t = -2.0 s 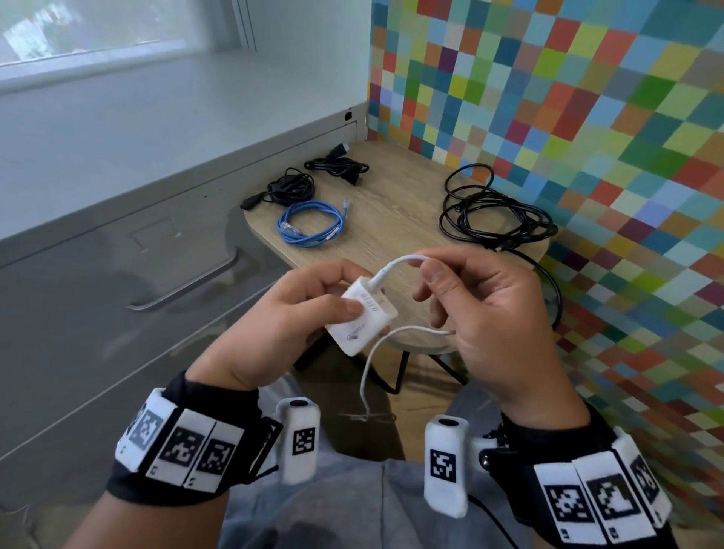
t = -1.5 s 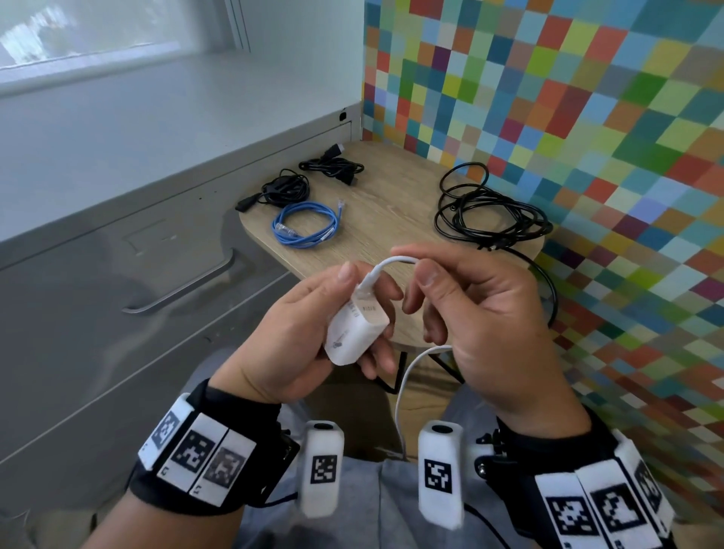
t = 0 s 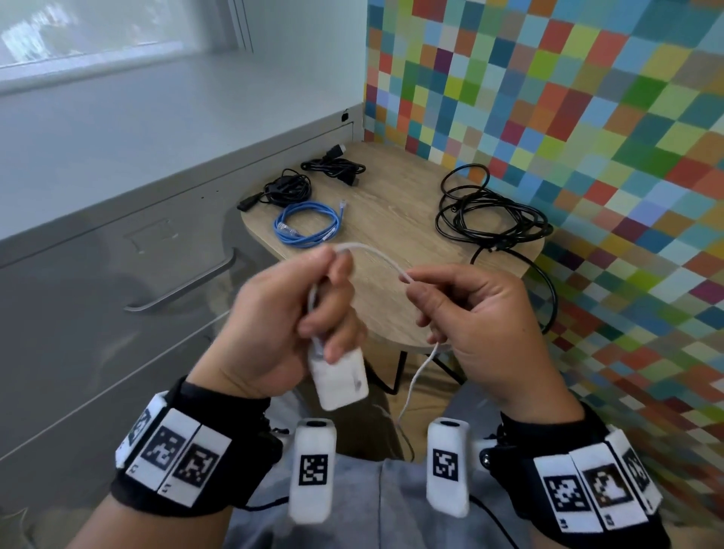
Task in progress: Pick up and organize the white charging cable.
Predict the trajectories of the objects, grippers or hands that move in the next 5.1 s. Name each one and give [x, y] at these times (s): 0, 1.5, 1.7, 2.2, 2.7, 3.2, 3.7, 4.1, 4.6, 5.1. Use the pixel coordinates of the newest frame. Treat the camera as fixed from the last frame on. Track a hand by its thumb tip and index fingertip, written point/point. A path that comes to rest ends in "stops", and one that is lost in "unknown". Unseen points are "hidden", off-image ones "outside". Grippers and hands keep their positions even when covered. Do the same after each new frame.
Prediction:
white charging cable with adapter: [335, 368] [334, 338] [368, 247] [380, 327] [347, 334] [358, 338] [377, 339] [361, 327] [333, 313] [370, 265]
left hand: [331, 252]/[340, 284] [313, 238]/[325, 262] [375, 263]/[384, 289] [375, 309]/[366, 351] [326, 259]/[341, 285] [341, 265]/[367, 300] [359, 268]/[358, 320] [337, 246]/[334, 285] [330, 234]/[361, 250] [383, 284]/[361, 314]
right hand: [417, 290]/[404, 275] [421, 292]/[407, 280] [379, 319]/[367, 318] [397, 326]/[400, 314] [434, 278]/[425, 271] [371, 303]/[375, 286] [395, 290]/[384, 292] [427, 290]/[421, 270] [416, 303]/[393, 283] [373, 329]/[371, 326]

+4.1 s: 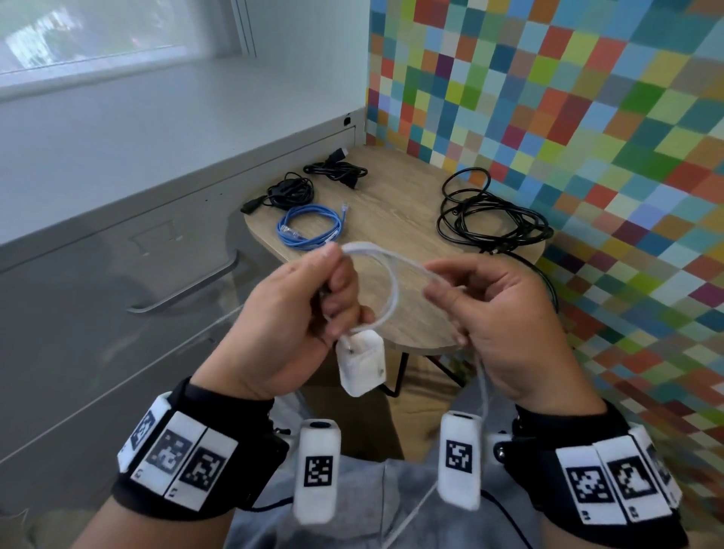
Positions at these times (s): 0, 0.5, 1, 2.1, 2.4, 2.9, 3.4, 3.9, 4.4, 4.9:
white charging cable with adapter: [364, 328] [336, 315] [372, 267] [310, 260] [339, 295] [389, 328] [382, 328] [385, 330] [365, 294] [355, 296]
left hand: [340, 248]/[337, 287] [334, 237]/[364, 253] [386, 287]/[364, 316] [308, 254]/[279, 290] [346, 258]/[320, 300] [359, 244]/[364, 284] [361, 254]/[373, 293] [376, 257]/[386, 294] [342, 237]/[355, 266] [332, 234]/[347, 263]
right hand: [429, 292]/[423, 272] [418, 305]/[395, 286] [376, 330]/[373, 328] [443, 269]/[442, 261] [389, 300]/[383, 269] [421, 257]/[394, 253] [389, 295]/[391, 270] [384, 302]/[415, 218] [389, 293]/[389, 285] [412, 302]/[392, 296]

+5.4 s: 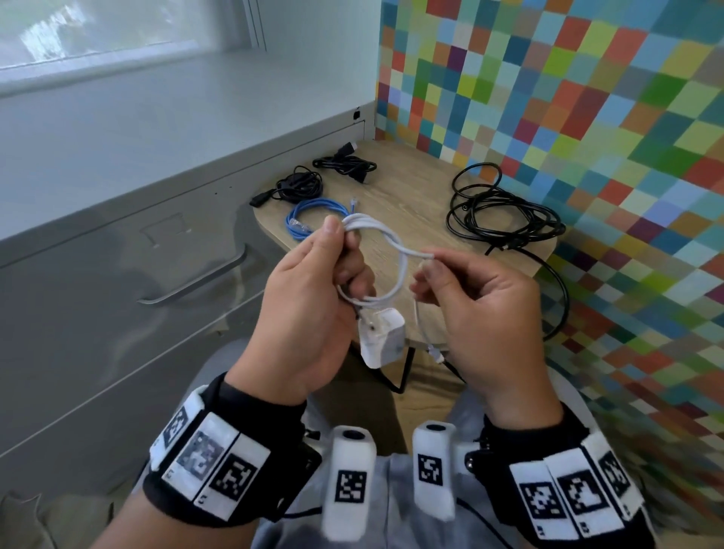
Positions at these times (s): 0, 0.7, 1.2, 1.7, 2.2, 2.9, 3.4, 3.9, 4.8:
white charging cable with adapter: [379, 294] [398, 276] [397, 274] [382, 274] [402, 246] [401, 240] [394, 247] [410, 258] [412, 293]
left hand: [332, 222]/[356, 250] [355, 231]/[375, 261] [370, 245]/[377, 263] [350, 248]/[358, 261] [366, 237]/[386, 249] [364, 248]/[393, 262] [358, 251]/[380, 265] [374, 253]/[395, 269] [389, 258]/[417, 267]
right hand: [431, 266]/[424, 250] [443, 260]/[433, 237] [415, 281]/[431, 252] [434, 282]/[420, 262] [400, 279]/[410, 260] [413, 280]/[419, 261] [401, 284]/[397, 256] [417, 277]/[405, 268] [395, 301]/[395, 280]

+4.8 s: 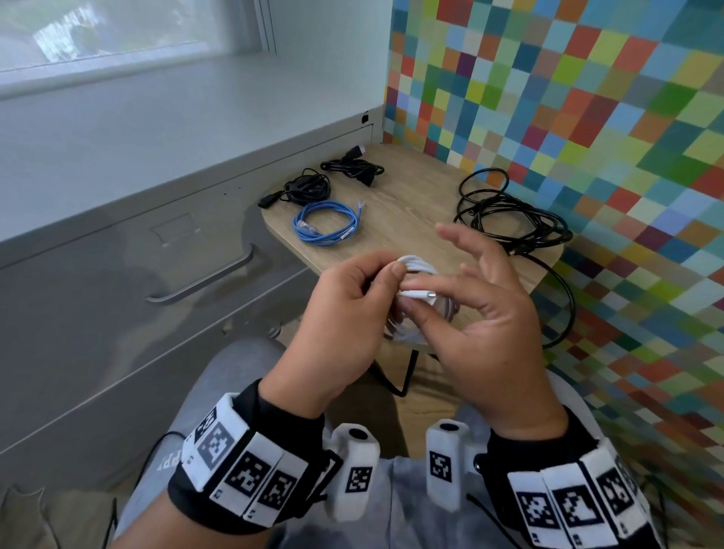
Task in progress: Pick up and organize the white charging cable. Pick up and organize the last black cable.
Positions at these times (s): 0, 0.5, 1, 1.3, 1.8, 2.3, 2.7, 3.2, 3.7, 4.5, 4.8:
white charging cable with adapter: [419, 297] [424, 296] [419, 312] [389, 294] [389, 190] [401, 192] [396, 195] [391, 200] stops
long black cable: [512, 225] [512, 225] [512, 225] [512, 225] [512, 225] [512, 225] [527, 249] [531, 264] [418, 298] [406, 315] [428, 300]
left hand: [397, 262]/[424, 271] [415, 301]/[426, 251] [401, 280]/[412, 249] [382, 258]/[383, 255] [397, 155]/[403, 154] [445, 154]/[439, 162] [498, 224]/[488, 207] [481, 241]/[508, 195] [379, 258]/[389, 233] [373, 247]/[359, 248] [379, 269]/[388, 259]
right hand: [402, 305]/[403, 283] [454, 265]/[452, 263] [467, 258]/[457, 265] [431, 274]/[447, 249] [426, 280]/[441, 251] [431, 279]/[438, 264] [444, 284]/[446, 291] [574, 253]/[570, 211] [503, 258]/[482, 267] [474, 274]/[461, 275] [514, 276]/[506, 276]

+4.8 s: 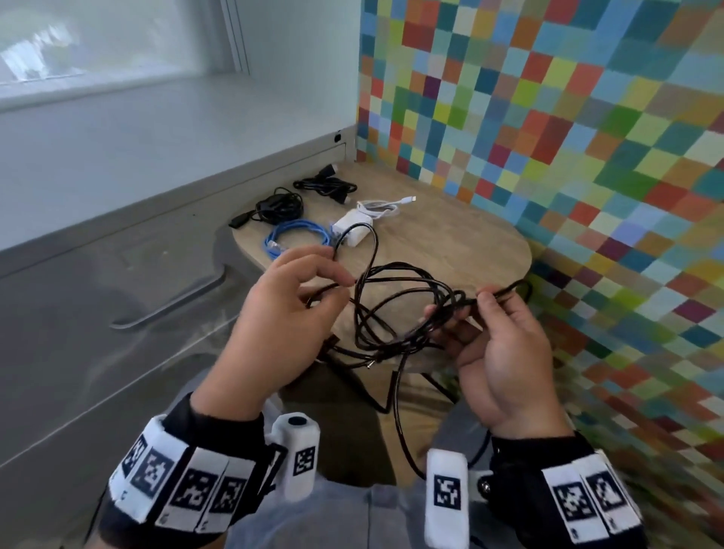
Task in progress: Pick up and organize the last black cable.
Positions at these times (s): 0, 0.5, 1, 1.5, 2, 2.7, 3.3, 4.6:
long black cable: [398, 319] [401, 319] [409, 322] [410, 322] [409, 326] [400, 324] [396, 325] [381, 326]
left hand: [349, 289]/[356, 280] [416, 348]/[408, 351] [398, 328]/[397, 317] [397, 332]/[414, 320] [401, 315]/[401, 321] [382, 302]/[378, 315] [399, 323]/[389, 319] [381, 297]/[392, 297]
right hand: [484, 291]/[476, 292] [477, 290]/[468, 288] [492, 287]/[483, 281] [461, 303]/[470, 283] [457, 300]/[453, 270] [486, 299]/[476, 265] [409, 327]/[423, 314] [502, 301]/[507, 314]

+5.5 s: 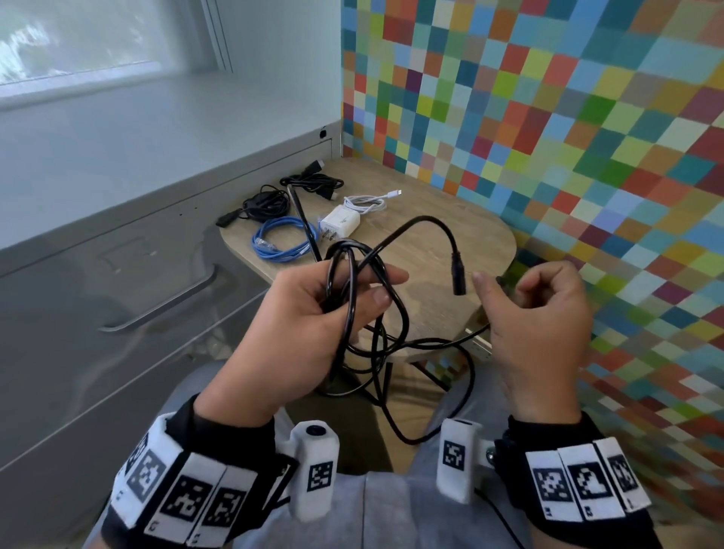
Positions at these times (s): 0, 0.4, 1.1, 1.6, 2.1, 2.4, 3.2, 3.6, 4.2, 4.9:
long black cable: [368, 311] [370, 315] [363, 339] [360, 342] [353, 354] [361, 347] [386, 341] [387, 334] [380, 367] [402, 351]
left hand: [387, 294]/[405, 278] [391, 323]/[417, 314] [352, 300]/[376, 318] [324, 274]/[348, 299] [334, 260]/[364, 286] [323, 270]/[339, 347] [380, 313]/[387, 314] [279, 225]/[299, 223] [363, 311]/[381, 264] [289, 250]/[300, 243]
right hand: [480, 274]/[518, 295] [464, 278]/[466, 244] [414, 303]/[400, 276] [441, 290]/[425, 287] [381, 337]/[383, 316] [403, 318]/[398, 321] [418, 288]/[399, 298] [428, 315]/[401, 311] [374, 346]/[366, 363] [431, 297]/[431, 338]

